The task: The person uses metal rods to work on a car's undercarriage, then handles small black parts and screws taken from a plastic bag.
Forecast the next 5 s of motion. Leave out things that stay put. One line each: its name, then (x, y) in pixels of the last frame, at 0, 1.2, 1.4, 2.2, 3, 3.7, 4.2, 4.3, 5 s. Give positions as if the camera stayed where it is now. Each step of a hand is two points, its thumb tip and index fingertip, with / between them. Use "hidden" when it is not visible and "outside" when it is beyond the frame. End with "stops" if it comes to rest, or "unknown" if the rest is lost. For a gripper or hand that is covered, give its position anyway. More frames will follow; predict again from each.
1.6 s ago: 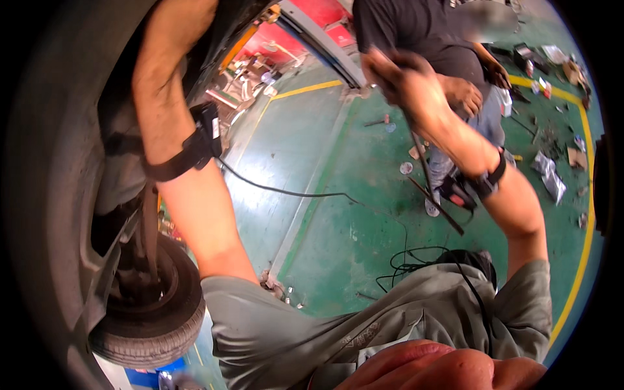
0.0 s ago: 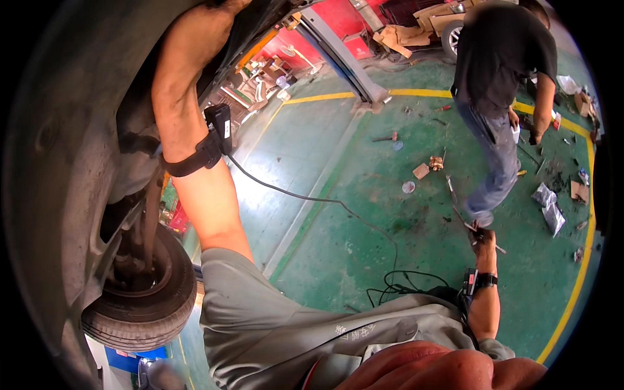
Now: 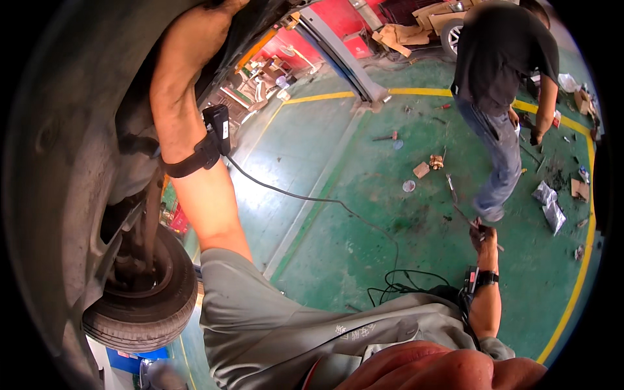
T-handle socket wrench: (476, 228) (421, 102) (398, 93) (386, 87) (357, 77) (373, 78) (372, 76) (374, 76) (369, 74)
left hand: (210, 17)/outside (239, 6)/(229, 20) (240, 12)/(227, 8) outside/(234, 7) (221, 20)/(236, 8) (241, 4)/outside outside outside outside
right hand: (480, 223)/(479, 220) (454, 163)/(439, 151) (438, 158)/(424, 144) (413, 143)/(409, 129) (406, 118)/(391, 130) (417, 128)/(398, 128) (414, 137)/(402, 128) (410, 135)/(402, 125) (396, 119)/(400, 103)

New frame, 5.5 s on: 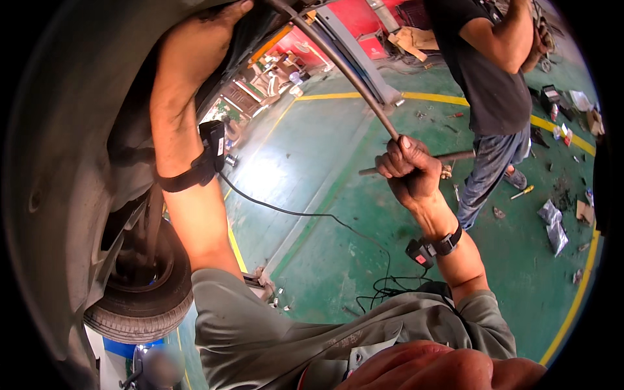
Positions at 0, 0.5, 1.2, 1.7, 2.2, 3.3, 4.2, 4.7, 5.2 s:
T-handle socket wrench: (359, 86) (349, 90) (372, 96) (375, 95) (380, 89) (374, 93) (367, 87) (368, 89) (393, 126)
left hand: (225, 21)/(234, 5) (219, 25)/(234, 7) (212, 22)/(221, 5) (235, 10)/(238, 14) (231, 17)/(223, 22) (221, 25)/(209, 18) (213, 32)/(200, 23) (230, 7)/(224, 9) (224, 67)/(224, 64)
right hand: (408, 136)/(408, 162) (397, 132)/(399, 159) (417, 145)/(394, 156) (408, 154)/(405, 141) (409, 152)/(409, 137) (399, 147)/(403, 135) (401, 143)/(398, 143) (413, 132)/(418, 160) (432, 176)/(430, 196)

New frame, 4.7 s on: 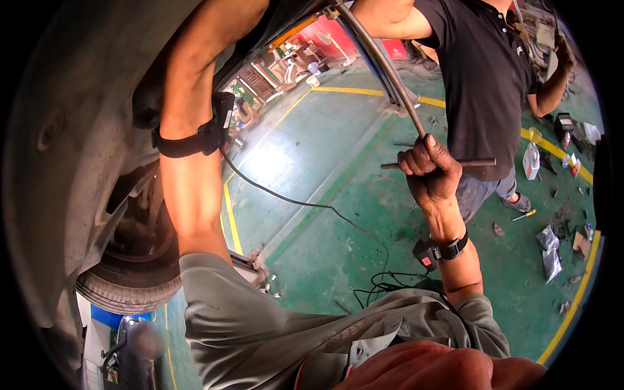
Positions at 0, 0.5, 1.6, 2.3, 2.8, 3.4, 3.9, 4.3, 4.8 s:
T-handle socket wrench: (397, 86) (414, 126) (541, 255) (564, 245) (563, 224) (585, 220) (580, 223) (582, 227) (586, 226)
combination wrench: hidden (255, 34) (484, 234) (525, 229) (546, 235) (567, 245) (566, 251) (566, 260) (567, 263)
small black parts and screws: hidden hidden hidden (542, 224) (557, 225) (574, 226) (573, 229) (574, 236) (575, 240)
left hand: outside (258, 42)/(257, 40) (495, 202)/(493, 221) (539, 198)/(542, 210) (553, 202)/(557, 218) (565, 208)/(573, 220) (563, 209)/(575, 211) (563, 216)/(577, 215) (565, 219)/(577, 217)
right hand: (434, 133)/(436, 162) (446, 180)/(441, 199) (547, 257)/(547, 265) (556, 247)/(556, 256) (551, 231)/(552, 230) (585, 228)/(582, 231) (581, 237)/(576, 233) (580, 249)/(578, 243) (582, 254)/(577, 247)

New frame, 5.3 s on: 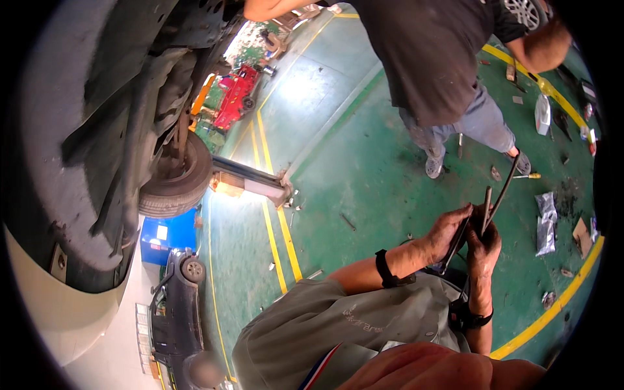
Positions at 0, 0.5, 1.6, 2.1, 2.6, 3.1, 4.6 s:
T-handle socket wrench: (498, 200) (493, 200) (499, 167) (524, 176) (540, 205) (544, 220) (540, 204)
combination wrench: (453, 246) (458, 242) (473, 204) hidden hidden hidden (519, 241)
left hand: (469, 203)/(489, 209) (459, 201)/(469, 214) (496, 167)/(489, 175) (519, 180)/(514, 185) (529, 224)/(519, 228) (533, 247)/(526, 252) (534, 238)/(530, 240)
right hand: (474, 224)/(475, 217) (479, 219)/(472, 220) (564, 246)/(557, 255) (582, 264)/(582, 257) (575, 244)/(571, 244) (553, 233)/(552, 235) (540, 215)/(539, 216)

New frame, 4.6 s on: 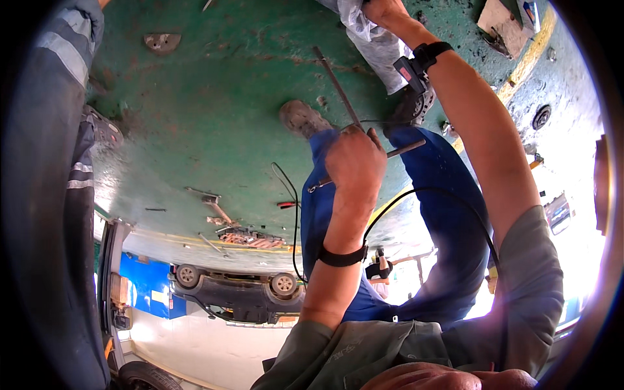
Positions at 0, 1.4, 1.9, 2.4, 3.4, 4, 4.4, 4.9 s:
T-handle socket wrench: (343, 97) (341, 92) (322, 70) stops
combination wrench: (324, 182) (315, 181) (345, 159) (384, 130) (349, 112) (368, 113) (385, 120) (384, 121)
silvery plastic bag: (372, 41) (386, 43) (387, 43) (387, 43) (381, 38) (403, 35) stops
left hand: (370, 132)/(358, 142) (365, 128)/(351, 138) (365, 104)/(353, 99) (366, 116)/(373, 73) (360, 105)/(373, 89) (393, 97)/(383, 80) (400, 111)/(397, 99) (394, 105)/(393, 103)
right hand: (367, 10)/(363, 8) (385, 25)/(390, 24) (394, 28)/(393, 26) (408, 33)/(399, 31) (386, 12)/(379, 15) (421, 68)/(391, 72) (410, 105)/(393, 99) (437, 34)/(431, 25)

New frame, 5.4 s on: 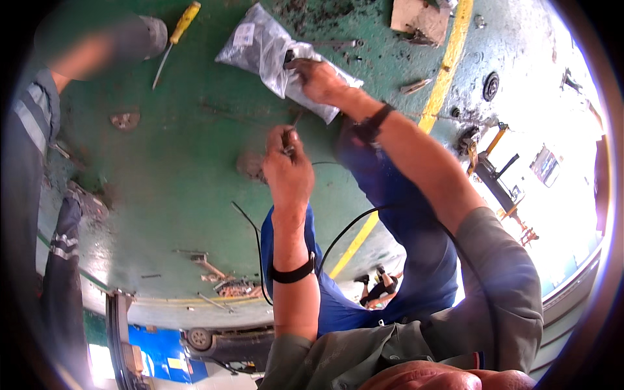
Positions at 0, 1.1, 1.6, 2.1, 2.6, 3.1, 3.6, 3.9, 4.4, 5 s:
combination wrench: (288, 149) (235, 38) (234, 33) (243, 31) (231, 34) (227, 34) stops
silvery plastic bag: (283, 60) (300, 68) (285, 69) (292, 72) (286, 73) (284, 78) (278, 82) (269, 92) (265, 129) (272, 108)
left hand: (294, 132)/(294, 131) (249, 28)/(248, 33) (246, 25)/(240, 29) (252, 25)/(245, 28) (238, 29)/(231, 31) (235, 28)/(226, 35) (230, 33)/(223, 38) stops
right hand: (304, 73)/(296, 63) (263, 54)/(262, 50) (272, 56)/(271, 52) (275, 63)/(275, 56) (273, 57)/(272, 47) (263, 49)/(257, 32) (254, 50)/(256, 30) (235, 58)/(232, 31) (232, 77)/(218, 54) (248, 67)/(241, 46)

